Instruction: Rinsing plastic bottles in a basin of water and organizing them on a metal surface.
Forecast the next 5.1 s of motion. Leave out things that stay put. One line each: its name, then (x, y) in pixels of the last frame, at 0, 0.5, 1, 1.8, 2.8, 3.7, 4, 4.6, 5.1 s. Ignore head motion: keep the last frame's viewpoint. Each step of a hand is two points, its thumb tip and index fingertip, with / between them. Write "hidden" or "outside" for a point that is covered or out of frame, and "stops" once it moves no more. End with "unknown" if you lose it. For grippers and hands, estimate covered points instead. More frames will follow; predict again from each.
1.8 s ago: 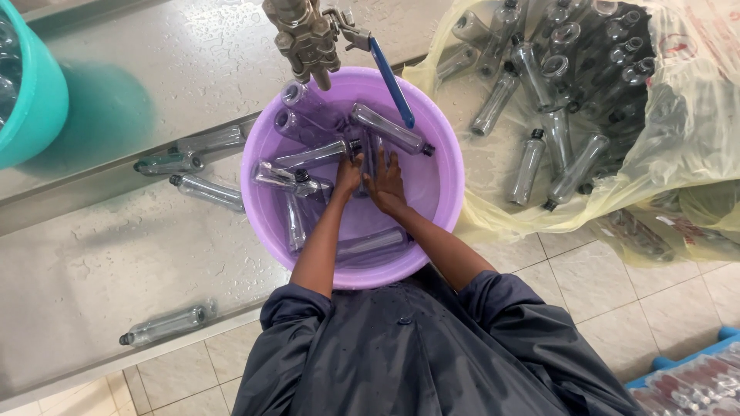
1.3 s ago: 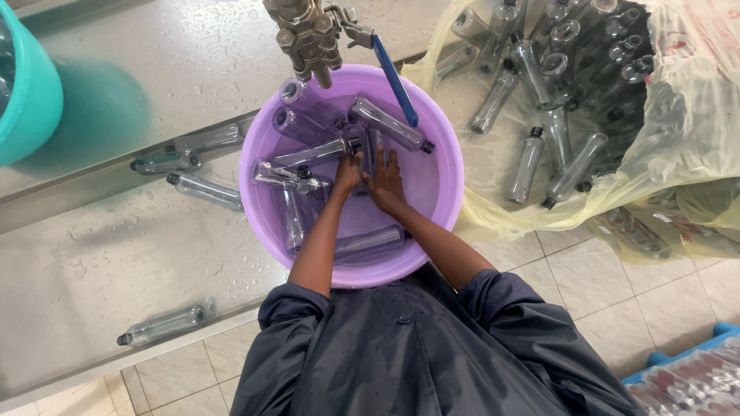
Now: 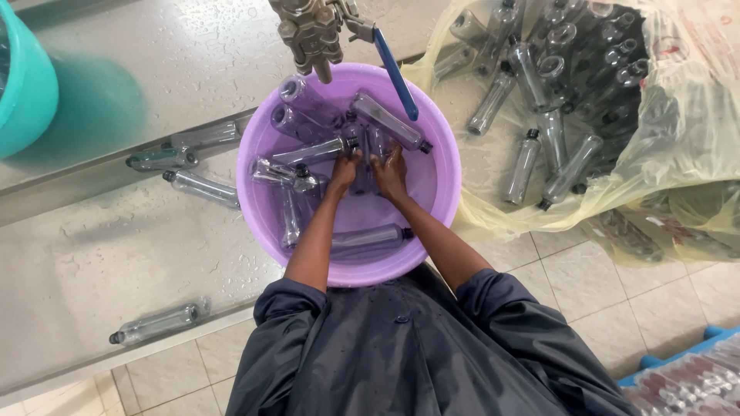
clear plastic bottle with black neck: (357, 162) (358, 172) (343, 193) (330, 253) (327, 265) (323, 252) (322, 270) (310, 263) (274, 269)
clear plastic bottle with black neck: (379, 153) (385, 177) (389, 185) (415, 239) (443, 235) (403, 221) (411, 247) (351, 237) (323, 237)
clear plastic bottle with black neck: hidden hidden hidden hidden hidden hidden hidden (391, 202) (393, 187)
left hand: (361, 147)/(362, 146) (373, 154)/(359, 152) (353, 176)/(323, 118) (317, 193)/(342, 195) (310, 196)/(340, 201) (308, 206)/(333, 209) (302, 206)/(327, 210) (287, 218)/(324, 212) (244, 222)/(290, 209)
right hand: (369, 155)/(391, 137) (372, 161)/(391, 125) (363, 191)/(383, 120) (390, 180)/(368, 196) (411, 186)/(391, 192) (386, 188)/(363, 198) (375, 194)/(358, 201) (347, 185)/(352, 186) (360, 176)/(409, 165)

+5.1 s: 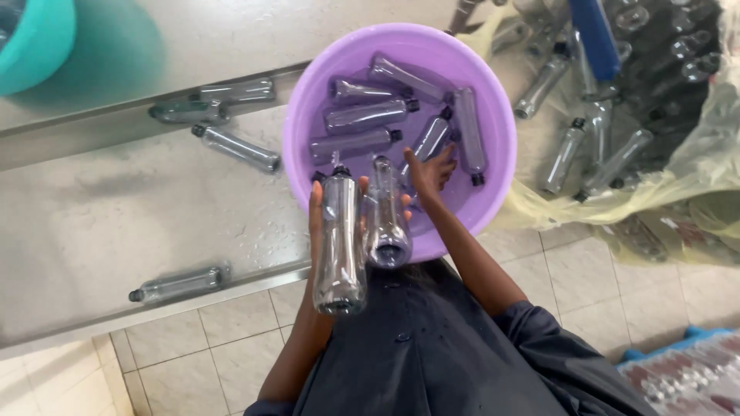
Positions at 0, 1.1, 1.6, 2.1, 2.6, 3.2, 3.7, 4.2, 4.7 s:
clear plastic bottle with black neck: (340, 243) (190, 232) (149, 229) (159, 233) stops
clear plastic bottle with black neck: (386, 214) (192, 212) (184, 230) (215, 204) stops
clear plastic bottle with black neck: hidden hidden (399, 130) (399, 130) (403, 134) (397, 146) stops
clear plastic bottle with black neck: (437, 168) (429, 148) (429, 148) (430, 147) (432, 143) (418, 140) stops
left hand: (312, 192)/(362, 181) (161, 197)/(165, 196) (175, 192)/(149, 208) (238, 185)/(249, 183) (419, 145)/(398, 139) (404, 135)/(399, 135) (398, 132)/(394, 137) stops
right hand: (401, 153)/(452, 146) (396, 164)/(419, 123) (393, 158)/(417, 122) (390, 160)/(415, 121) (394, 155)/(418, 123) (399, 153)/(432, 121) stops

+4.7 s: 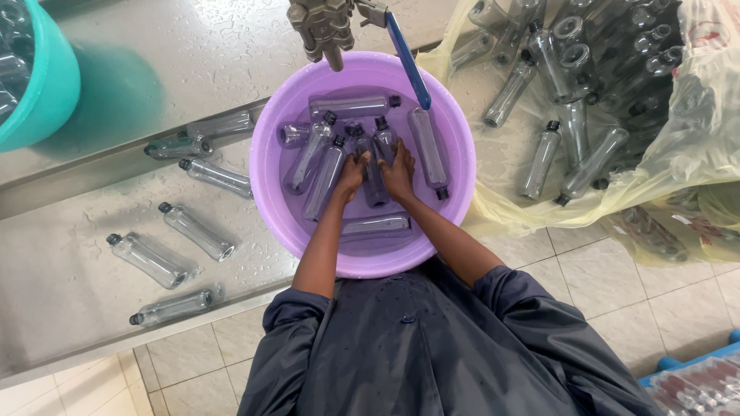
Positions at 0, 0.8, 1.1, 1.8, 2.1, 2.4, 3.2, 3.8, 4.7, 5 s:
clear plastic bottle with black neck: (368, 168) (365, 171) (352, 172) (341, 204) (339, 209) (335, 248) (337, 225) (336, 210) (358, 233) (361, 234)
clear plastic bottle with black neck: (386, 153) (392, 161) (390, 166) (401, 194) (400, 200) (424, 237) (413, 201) (396, 187) (428, 216) (424, 212)
left hand: (370, 147)/(368, 152) (379, 163)/(342, 117) (362, 155)/(325, 102) (333, 158)/(349, 163) (337, 169)/(337, 156) (334, 189)/(349, 183) (319, 176)/(348, 184) (321, 183)/(350, 189) (333, 193)/(358, 194) (335, 194)/(357, 203)
right hand: (379, 162)/(399, 136) (375, 163)/(411, 107) (372, 164)/(396, 88) (385, 154)/(378, 137) (384, 160)/(378, 142) (394, 180)/(380, 181) (393, 162)/(378, 176) (388, 169)/(374, 183) (408, 182)/(384, 193) (403, 173)/(383, 182)

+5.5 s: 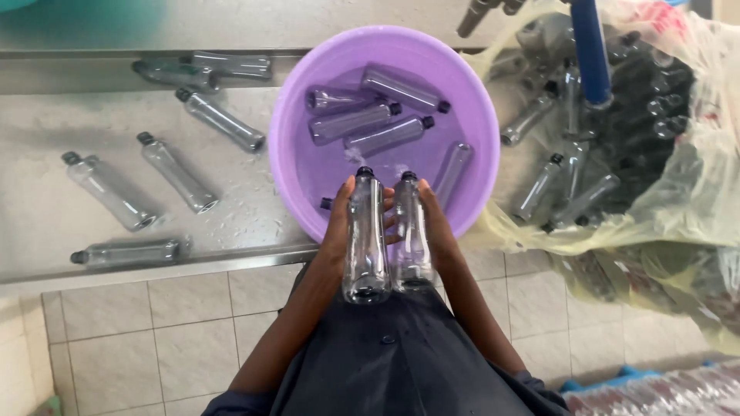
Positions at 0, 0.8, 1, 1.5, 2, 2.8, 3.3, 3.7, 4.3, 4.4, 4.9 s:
clear plastic bottle with black neck: (365, 237) (273, 218) (233, 204) (175, 167) (193, 170) stops
clear plastic bottle with black neck: (410, 233) (337, 211) (285, 190) (215, 172) (234, 165) stops
clear plastic bottle with black neck: hidden (372, 216) (372, 216) (340, 208) (358, 195) (358, 172) (358, 174) (356, 171) stops
clear plastic bottle with black neck: (451, 176) (447, 189) (405, 177) (348, 180) (367, 167) (378, 164) stops
left hand: (351, 178)/(394, 193) (270, 175)/(330, 176) (211, 169)/(262, 160) (214, 146)/(179, 146) (358, 184)/(333, 170) (377, 166)/(332, 138) (373, 164)/(338, 137) (369, 162)/(331, 131) (371, 157)/(337, 129) (370, 157)/(336, 129) (364, 159)/(334, 129)
right hand: (415, 182)/(400, 179) (456, 193)/(450, 170) (412, 205)/(422, 176) (349, 223)/(338, 177) (350, 197)/(377, 154) (373, 167)/(383, 160) (372, 168)/(361, 159) (364, 162)/(360, 161) (360, 169)/(360, 160) (362, 162)/(361, 163) (364, 156)/(362, 164)

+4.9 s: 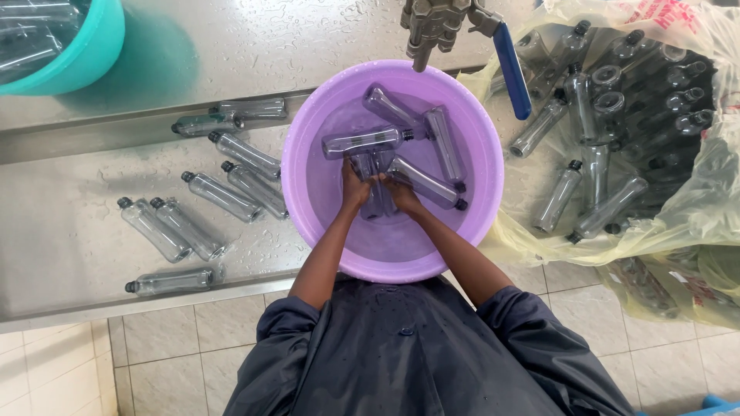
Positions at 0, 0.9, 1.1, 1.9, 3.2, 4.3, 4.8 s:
clear plastic bottle with black neck: (367, 185) (366, 180) (366, 180) (365, 173) (362, 224) (357, 194) (367, 209)
clear plastic bottle with black neck: (387, 181) (388, 175) (388, 174) (389, 164) (396, 169) (413, 181) (412, 205)
left hand: (380, 175)/(349, 149) (378, 176)/(348, 153) (380, 175)/(348, 149) (382, 166)/(350, 139) (381, 171)/(395, 186) (362, 169)/(341, 126) (360, 179)/(373, 189)
right hand: (377, 172)/(378, 180) (376, 167)/(392, 163) (377, 168)/(393, 164) (376, 166)/(408, 137) (385, 183)/(403, 131) (410, 163)/(447, 114) (417, 173)/(403, 187)

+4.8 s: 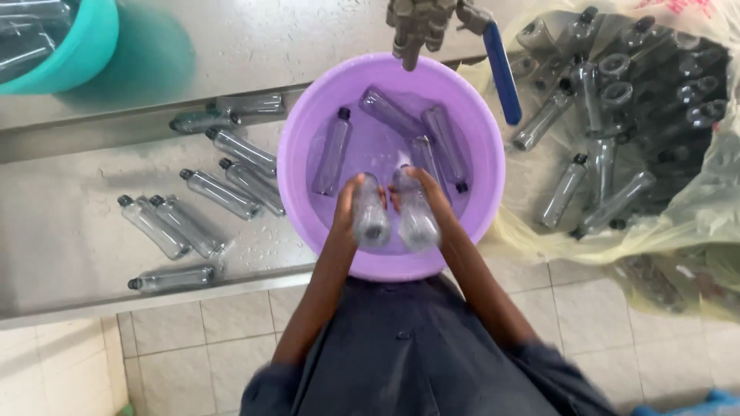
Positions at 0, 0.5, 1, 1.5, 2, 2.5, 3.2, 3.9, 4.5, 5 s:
clear plastic bottle with black neck: (369, 211) (378, 207) (389, 223) (378, 224) (369, 246) (369, 230) (366, 236) (332, 249) (200, 247) (178, 205)
clear plastic bottle with black neck: (414, 208) (418, 194) (444, 203) (439, 213) (439, 227) (423, 217) (421, 231) (380, 241) (232, 229) (202, 191)
clear plastic bottle with black neck: (429, 168) (429, 168) (429, 168) (429, 168) (429, 168) (429, 168) (429, 168) (429, 168) (410, 203) (392, 206)
clear plastic bottle with black neck: (446, 148) (446, 148) (446, 148) (446, 148) (446, 148) (446, 148) (446, 148) (446, 148) (405, 185) (417, 178)
left hand: (362, 182)/(375, 192) (358, 181)/(381, 189) (374, 192)/(399, 207) (373, 192)/(386, 200) (364, 211)/(382, 223) (357, 197)/(379, 209) (353, 196)/(380, 203) (319, 211)/(366, 200) (158, 231)/(196, 207) (195, 172)/(157, 172)
right hand: (419, 176)/(405, 190) (417, 173)/(413, 188) (435, 177)/(422, 188) (431, 185)/(423, 193) (434, 196)/(412, 204) (422, 189)/(398, 202) (429, 179)/(397, 183) (444, 174)/(421, 168) (409, 200)/(389, 158) (388, 187)/(422, 150)

